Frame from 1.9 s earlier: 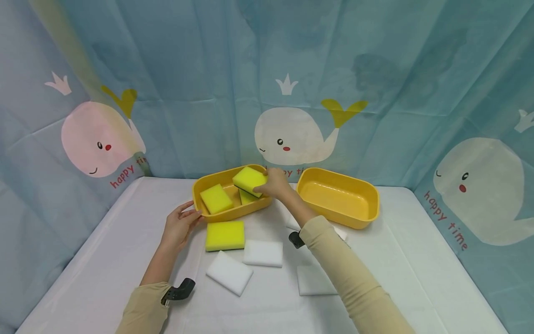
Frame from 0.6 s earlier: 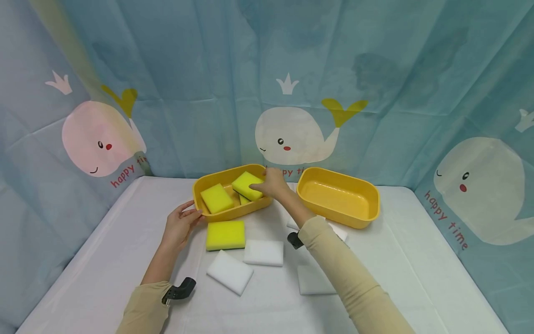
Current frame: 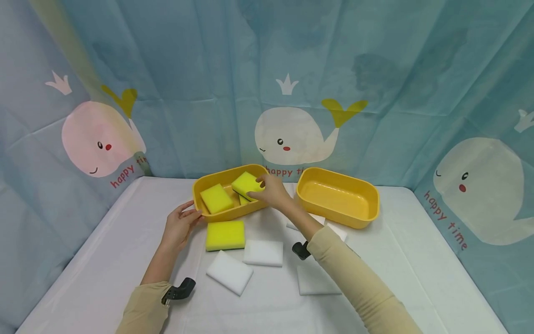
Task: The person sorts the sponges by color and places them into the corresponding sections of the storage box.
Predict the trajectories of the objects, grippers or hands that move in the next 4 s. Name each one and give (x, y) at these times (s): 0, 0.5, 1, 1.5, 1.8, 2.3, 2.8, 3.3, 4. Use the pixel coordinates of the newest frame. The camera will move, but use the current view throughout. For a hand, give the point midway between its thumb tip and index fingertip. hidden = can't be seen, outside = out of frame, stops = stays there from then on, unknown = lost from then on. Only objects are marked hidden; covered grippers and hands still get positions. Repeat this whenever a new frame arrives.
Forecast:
right hand: (246, 189) (241, 195) (235, 204) (225, 218) (221, 224) (219, 230) (221, 236) (223, 234) (224, 233)

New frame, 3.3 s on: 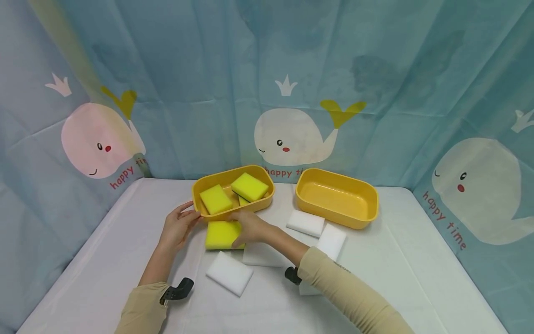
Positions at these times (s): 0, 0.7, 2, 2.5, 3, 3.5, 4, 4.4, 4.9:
yellow scouring sponge: (225, 235) (226, 233) (227, 224) (227, 216) (224, 207) (221, 201) (220, 195) stops
right hand: (223, 235) (223, 233) (226, 224) (227, 216) (224, 206) (221, 200) (219, 196) (217, 194) (214, 195)

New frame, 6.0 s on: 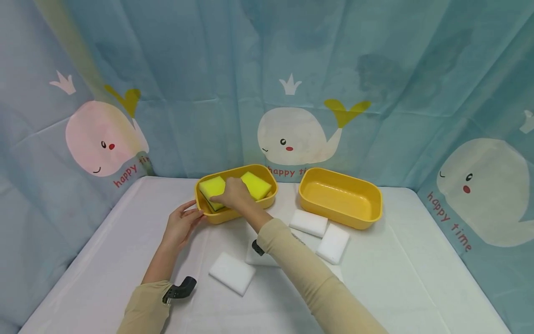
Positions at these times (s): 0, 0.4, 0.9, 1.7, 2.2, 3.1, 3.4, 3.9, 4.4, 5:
right hand: (211, 195) (210, 195) (211, 194) (213, 191) (221, 194) (238, 200) (247, 201) (261, 201) (280, 198) (293, 200)

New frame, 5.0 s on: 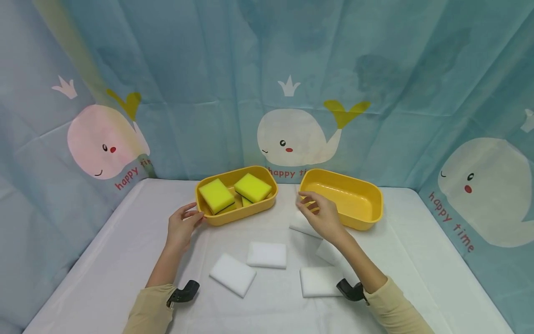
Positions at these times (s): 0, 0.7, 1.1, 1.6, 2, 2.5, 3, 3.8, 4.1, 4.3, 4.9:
left hand: (192, 209) (191, 208) (192, 208) (206, 212) (214, 222) (222, 236) (223, 251) (222, 268) stops
right hand: (293, 201) (309, 199) (321, 198) (337, 197) (350, 197) (368, 196) (383, 197) (381, 207) stops

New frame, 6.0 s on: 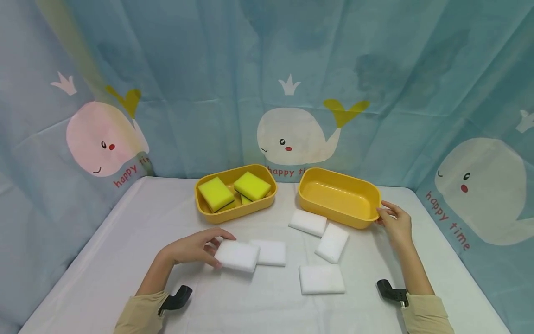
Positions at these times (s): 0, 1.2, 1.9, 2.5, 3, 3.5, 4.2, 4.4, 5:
white sponge: (237, 256) (263, 225) (284, 208) (296, 199) (303, 195) (310, 193) (319, 187) (319, 186) (319, 183)
left hand: (223, 255) (248, 227) (269, 211) (282, 205) (291, 201) (298, 198) (309, 192) (310, 190) (312, 189)

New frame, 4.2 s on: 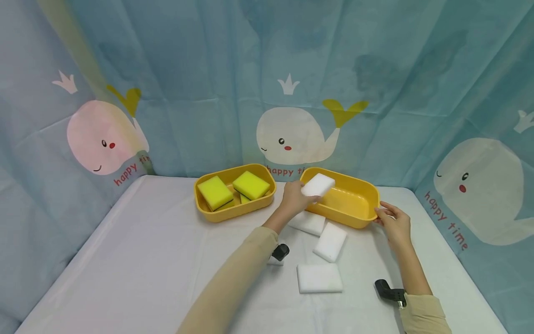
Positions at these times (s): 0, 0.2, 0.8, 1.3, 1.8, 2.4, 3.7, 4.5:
left hand: (308, 192) (308, 190) (311, 188) (309, 188) (307, 191) (302, 198) (282, 220) (273, 237)

